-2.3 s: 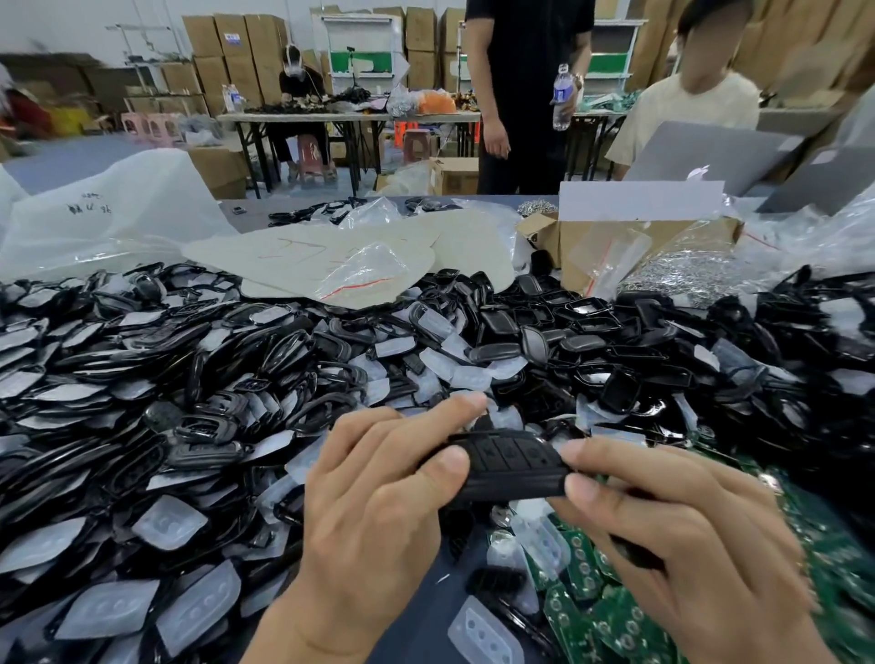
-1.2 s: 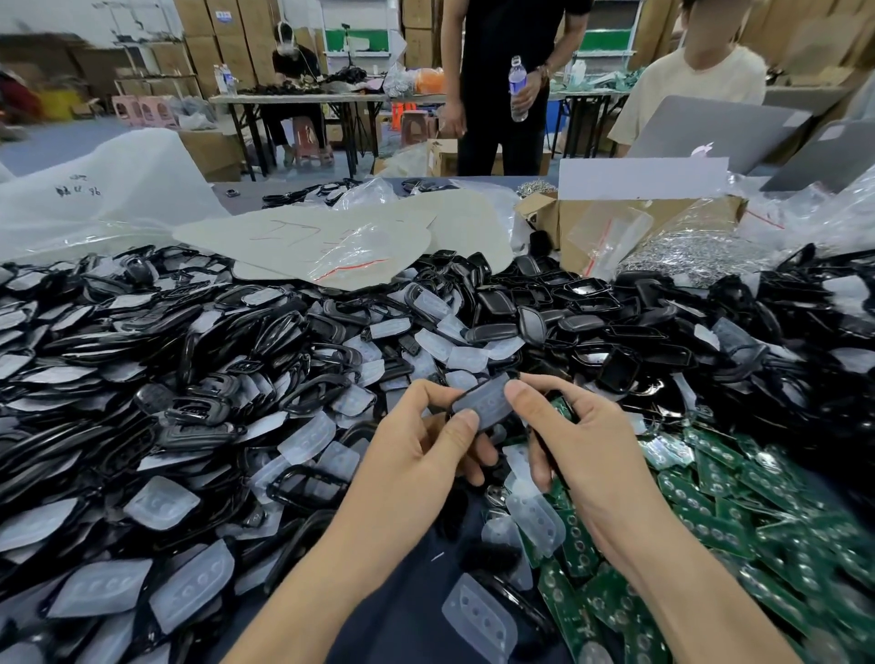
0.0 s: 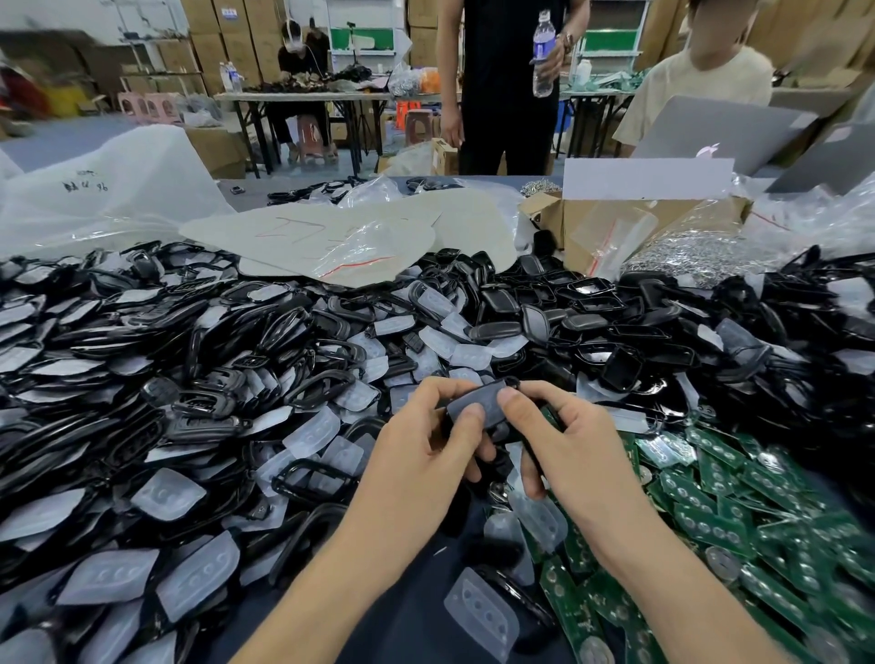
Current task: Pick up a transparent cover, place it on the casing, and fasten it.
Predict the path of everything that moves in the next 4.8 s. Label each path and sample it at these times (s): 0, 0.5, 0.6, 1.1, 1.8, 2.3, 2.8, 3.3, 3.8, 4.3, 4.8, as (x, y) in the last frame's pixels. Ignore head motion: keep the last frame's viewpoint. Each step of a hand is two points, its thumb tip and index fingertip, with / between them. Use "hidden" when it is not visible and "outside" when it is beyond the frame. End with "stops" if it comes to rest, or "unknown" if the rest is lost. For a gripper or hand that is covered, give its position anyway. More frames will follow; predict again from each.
black key fob shell with translucent pad: (479, 404) (476, 401) (478, 401) (479, 415) (483, 394) (481, 405) (485, 408) (473, 394) (314, 264) (281, 286) (281, 286)
black casing with green circuit board: (547, 418) (552, 418) (556, 420) (552, 431) (547, 446) (548, 444) (550, 443) (545, 427) (562, 413) (535, 397) (542, 408)
left hand: (482, 406)/(493, 402) (479, 401)/(500, 394) (485, 407)/(497, 388) (447, 400)/(445, 404) (472, 399)/(479, 392) (471, 411)/(486, 393) (469, 419)/(499, 381) (447, 400)/(452, 394) (316, 269)/(293, 252) (321, 359)/(323, 345) (407, 392)/(408, 372)
right hand: (506, 385)/(495, 391) (496, 393)/(496, 389) (502, 399)/(499, 386) (512, 423)/(525, 426) (529, 380)/(501, 371) (512, 386)/(498, 384) (517, 386)/(505, 384) (494, 407)/(493, 377) (533, 377)/(525, 368) (527, 378)/(506, 362) (541, 385)/(526, 359)

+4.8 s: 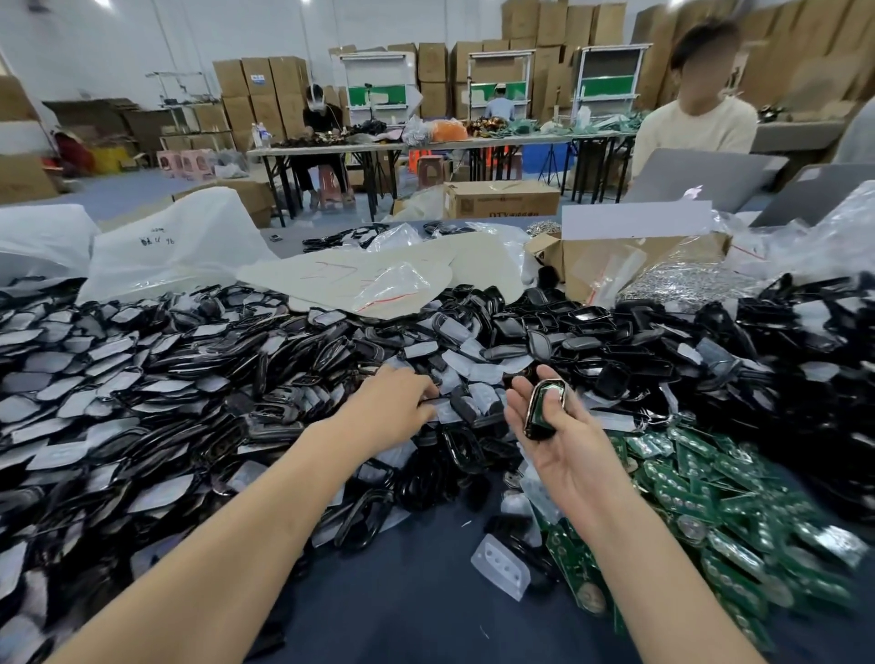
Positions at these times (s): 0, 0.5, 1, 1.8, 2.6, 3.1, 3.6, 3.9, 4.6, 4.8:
black key fob shell with translucent pad: hidden hidden (473, 397) (483, 423) (495, 414) (496, 414) (490, 410) (492, 411) (500, 406) (498, 405)
black casing with green circuit board: (544, 409) (537, 416) (526, 429) (526, 427) (540, 421) (539, 420) (538, 422) (541, 422) (539, 438) (538, 439)
left hand: (434, 401)/(434, 386) (424, 378)/(417, 371) (455, 402)/(455, 397) (476, 428)/(484, 405) (449, 434)/(478, 424) (451, 437)/(475, 426) (471, 447)/(503, 424) (469, 449)/(503, 428) (487, 456)/(522, 432) (457, 414)/(471, 392)
right hand: (543, 391)/(530, 371) (531, 398)/(522, 379) (510, 407)/(500, 394) (496, 401)/(490, 401) (511, 394)/(505, 395) (514, 392)/(509, 393) (508, 396)/(502, 398) (507, 397)/(503, 401) (513, 392)/(510, 397) (515, 393)/(508, 398)

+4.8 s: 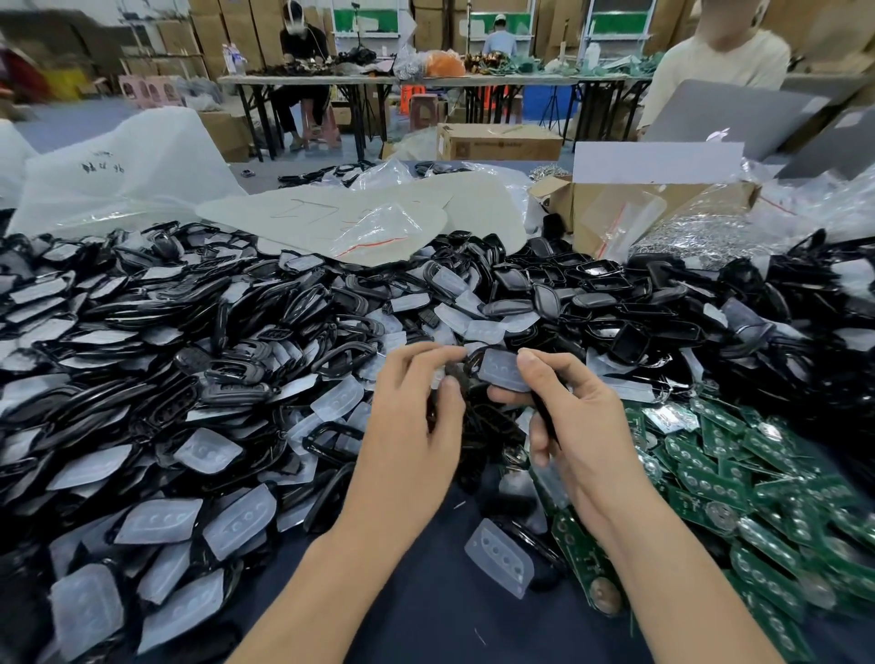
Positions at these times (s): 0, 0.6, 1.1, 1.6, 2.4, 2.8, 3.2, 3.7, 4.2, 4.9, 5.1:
black key fob shell with translucent pad: (502, 370) (475, 381) (478, 382) (470, 367) (468, 378) (428, 360) (446, 366) (434, 366) (447, 364) (459, 376) (462, 379)
black casing with green circuit board: (548, 411) (527, 414) (528, 412) (528, 406) (532, 395) (532, 386) (518, 379) (514, 372) (518, 380) (496, 396) (497, 397)
left hand: (453, 380)/(471, 354) (462, 372)/(477, 366) (459, 375)/(469, 376) (468, 375)/(483, 368) (429, 372)/(480, 329) (430, 366)/(439, 377) (449, 368)/(452, 390) (434, 370)/(443, 380) (444, 372)/(435, 319) (460, 390)/(453, 340) (464, 396)/(456, 339)
right hand: (524, 356)/(514, 361) (499, 368)/(485, 363) (494, 371)/(482, 361) (492, 372)/(487, 367) (510, 378)/(506, 351) (509, 367)/(498, 348) (488, 373)/(488, 337) (493, 369)/(499, 354) (502, 367)/(493, 361) (471, 395)/(454, 409) (472, 401)/(457, 418)

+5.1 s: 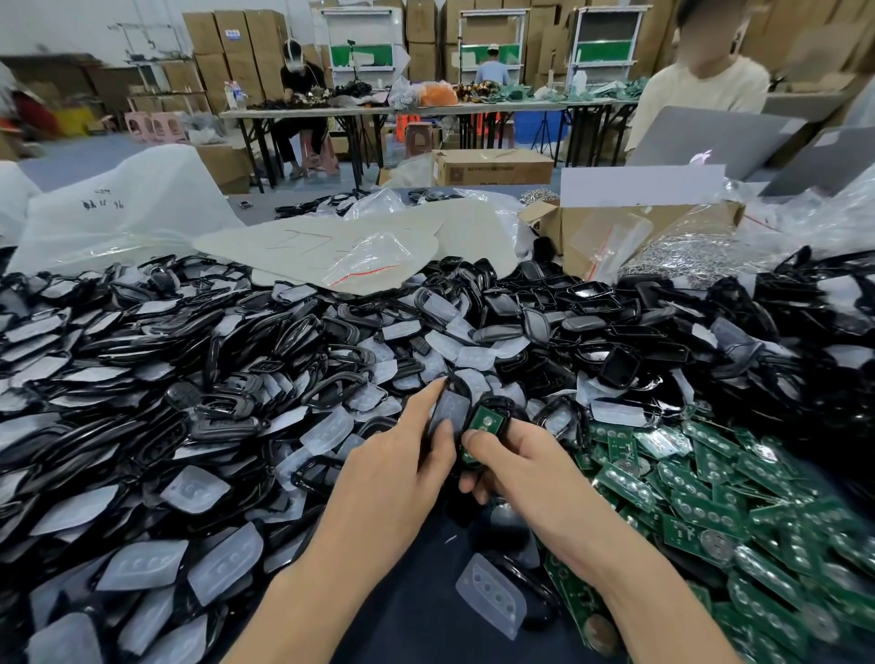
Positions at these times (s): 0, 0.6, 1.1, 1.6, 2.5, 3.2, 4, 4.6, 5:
black key fob shell with translucent pad: (450, 409) (454, 410) (458, 412) (461, 412) (454, 405) (460, 404) (471, 413) (473, 409) (477, 402)
black casing with green circuit board: (485, 427) (486, 429) (488, 430) (485, 432) (473, 421) (478, 430) (481, 417) (480, 415) (481, 409)
left hand: (451, 427)/(444, 369) (456, 432)/(453, 376) (453, 446)/(455, 384) (454, 452)/(459, 390) (447, 429)/(447, 377) (450, 433)/(455, 381) (457, 444)/(470, 375) (459, 433)/(472, 398) (443, 415)/(466, 400)
right hand: (461, 431)/(446, 450) (458, 434)/(447, 456) (459, 433)/(446, 457) (460, 434)/(454, 471) (456, 416)/(444, 421) (467, 438)/(461, 451) (460, 421)/(442, 423) (463, 410)/(446, 397) (465, 411)/(447, 389)

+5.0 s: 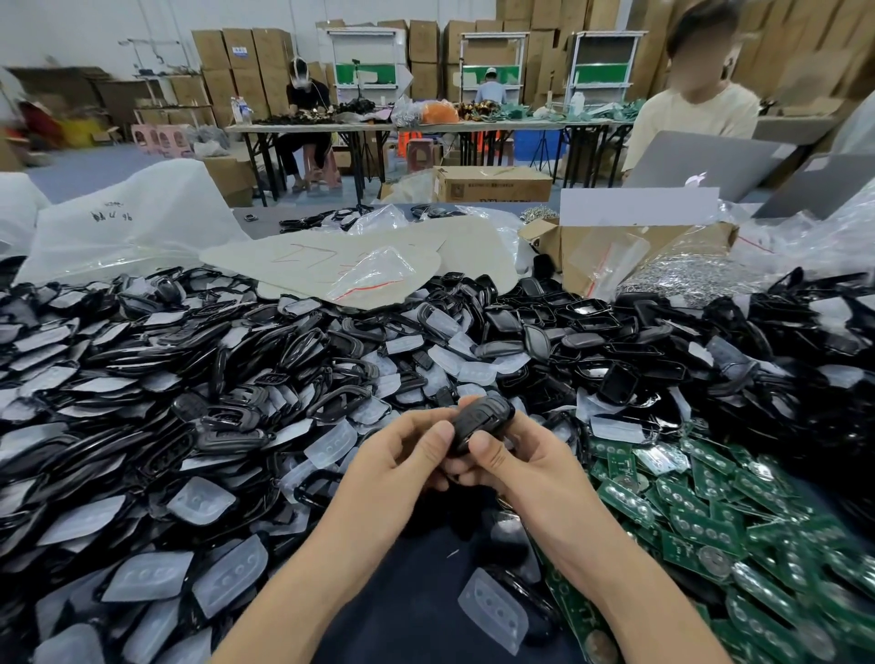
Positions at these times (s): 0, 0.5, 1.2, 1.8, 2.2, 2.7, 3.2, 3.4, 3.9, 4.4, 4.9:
black key fob shell with translucent pad: (480, 418) (468, 422) (468, 425) (464, 427) (460, 433) (469, 433) (468, 436) (467, 436) (469, 434) (461, 427) (462, 421)
black casing with green circuit board: (484, 424) (472, 431) (470, 431) (467, 435) (464, 441) (471, 442) (471, 444) (470, 444) (471, 443) (463, 435) (462, 428)
left hand: (447, 430)/(469, 416) (443, 425)/(455, 413) (440, 434)/(458, 404) (458, 431)/(461, 405) (451, 429)/(457, 418) (447, 424)/(469, 405) (442, 433)/(470, 400) (439, 436)/(468, 408) (441, 425)/(464, 410) (433, 420)/(455, 406) (424, 415)/(453, 400)
right hand: (469, 427)/(451, 404) (467, 437)/(461, 389) (479, 431)/(469, 422) (491, 423)/(465, 405) (484, 419)/(455, 410) (485, 424)/(462, 413) (485, 430)/(462, 416) (486, 428)/(464, 415) (486, 421)/(466, 413) (487, 420)/(466, 408) (478, 422)/(474, 406)

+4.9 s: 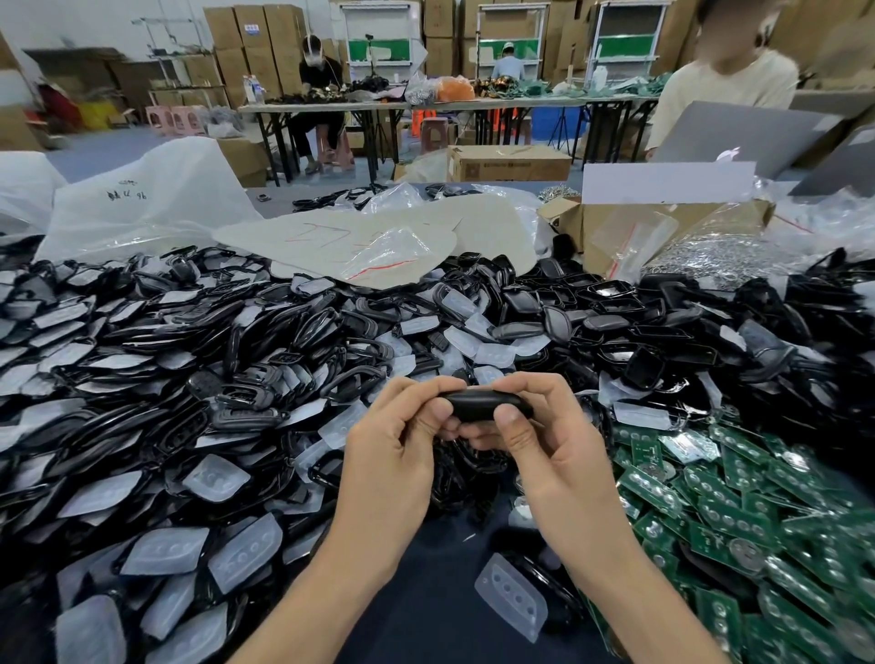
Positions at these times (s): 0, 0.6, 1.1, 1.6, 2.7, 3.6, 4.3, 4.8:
left hand: (442, 396)/(472, 381) (444, 394)/(457, 392) (488, 417)/(486, 396) (463, 403)/(465, 377) (450, 406)/(465, 386) (456, 408)/(472, 390) (460, 409)/(482, 395) (477, 403)/(498, 394)
right hand: (499, 404)/(494, 388) (496, 405)/(493, 360) (514, 391)/(504, 374) (501, 396)/(516, 388) (501, 400)/(513, 391) (499, 405)/(511, 408) (502, 406)/(496, 395) (483, 414)/(503, 411)

